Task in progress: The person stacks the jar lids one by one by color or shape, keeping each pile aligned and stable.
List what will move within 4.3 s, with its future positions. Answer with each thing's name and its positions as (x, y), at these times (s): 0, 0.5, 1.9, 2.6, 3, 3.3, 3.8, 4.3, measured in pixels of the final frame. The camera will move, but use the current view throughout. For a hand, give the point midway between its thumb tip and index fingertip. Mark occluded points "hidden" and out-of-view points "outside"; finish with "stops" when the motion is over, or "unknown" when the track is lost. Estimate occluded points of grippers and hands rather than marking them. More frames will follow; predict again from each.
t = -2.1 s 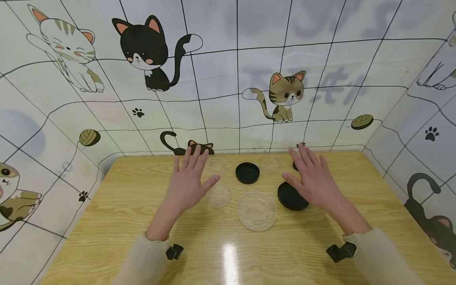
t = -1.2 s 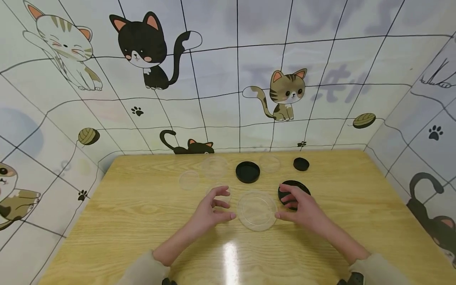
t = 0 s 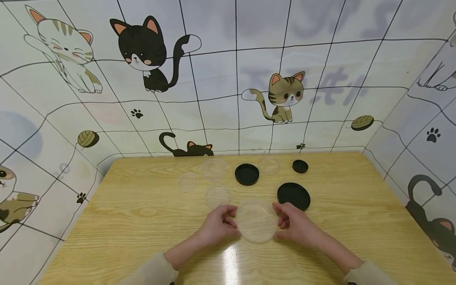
large clear plastic lid: (256, 221) (257, 223) (218, 235) stops
left hand: (241, 221) (241, 224) (202, 238) (203, 237) (194, 207) (191, 180) (201, 166) (204, 164)
right hand: (276, 220) (274, 224) (236, 233) (237, 232) (241, 204) (239, 173) (226, 163) (226, 164)

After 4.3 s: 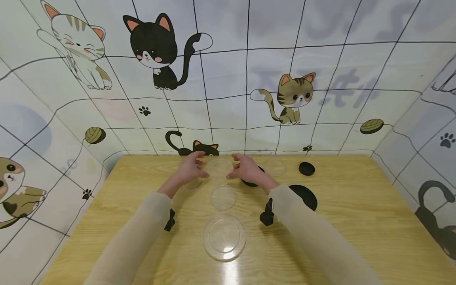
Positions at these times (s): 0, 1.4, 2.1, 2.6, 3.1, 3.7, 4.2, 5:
medium clear plastic lid: (219, 169) (214, 169) (214, 168) (212, 166) (215, 166) (220, 196) (220, 226) (221, 233)
left hand: (210, 163) (208, 168) (209, 169) (206, 166) (207, 167) (209, 196) (208, 227) (210, 235)
right hand: (232, 164) (226, 174) (226, 170) (225, 165) (229, 167) (237, 195) (237, 224) (235, 232)

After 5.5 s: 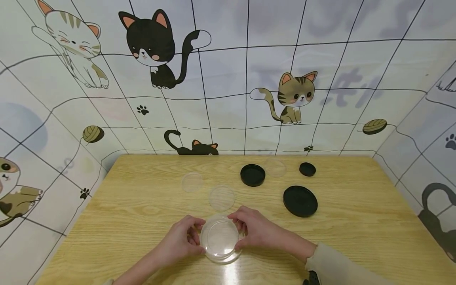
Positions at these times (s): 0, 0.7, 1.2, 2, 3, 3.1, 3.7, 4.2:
smaller clear plastic lid: (222, 198) (222, 198) (222, 198) (222, 198) (223, 199) (223, 198) (221, 198) (220, 212)
left hand: (208, 238) (209, 237) (206, 212) (213, 200) (216, 199) (216, 199) (214, 199) (213, 212)
right hand: (234, 234) (234, 231) (239, 204) (238, 197) (235, 198) (235, 198) (234, 197) (234, 211)

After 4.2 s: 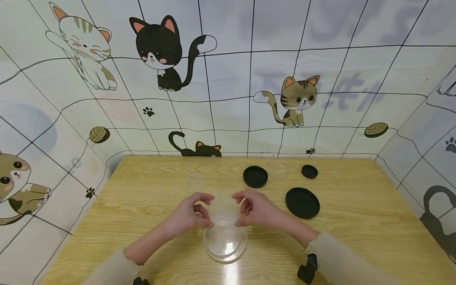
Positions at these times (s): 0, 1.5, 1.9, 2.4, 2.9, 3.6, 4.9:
smaller clear plastic lid: (224, 212) (220, 233) (219, 234) (223, 233) stops
left hand: (216, 212) (213, 234) (214, 235) (217, 219) (244, 189) (258, 170) (271, 161)
right hand: (237, 211) (233, 232) (232, 233) (236, 220) (261, 192) (286, 172) (293, 168)

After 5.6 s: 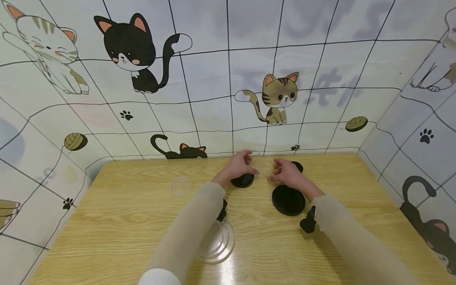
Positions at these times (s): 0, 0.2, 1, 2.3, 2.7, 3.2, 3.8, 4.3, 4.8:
small clear plastic lid: (264, 168) (264, 168) (262, 168) (257, 166) (243, 176) (225, 200) (207, 227) (207, 231) (208, 233)
left hand: (259, 161) (259, 163) (260, 166) (254, 165) (240, 176) (218, 202) (201, 229) (202, 234) (202, 236)
right hand: (274, 169) (273, 169) (272, 169) (268, 166) (257, 174) (238, 199) (218, 225) (217, 230) (218, 231)

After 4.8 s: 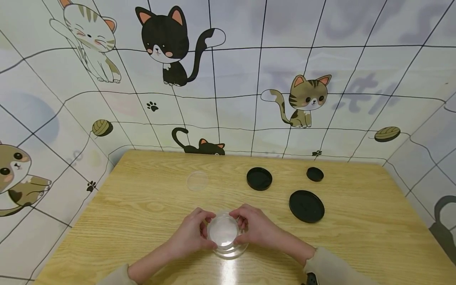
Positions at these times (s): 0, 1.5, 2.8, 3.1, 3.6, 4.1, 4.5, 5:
small clear plastic lid: (198, 180) (198, 180) (197, 181) (197, 181) (202, 183) (215, 191) (220, 217) (223, 229)
left hand: (219, 233) (191, 188) (192, 182) (193, 183) (198, 184) (210, 193) (215, 217) (218, 231)
right hand: (234, 230) (218, 185) (207, 181) (207, 180) (212, 181) (227, 190) (233, 215) (235, 229)

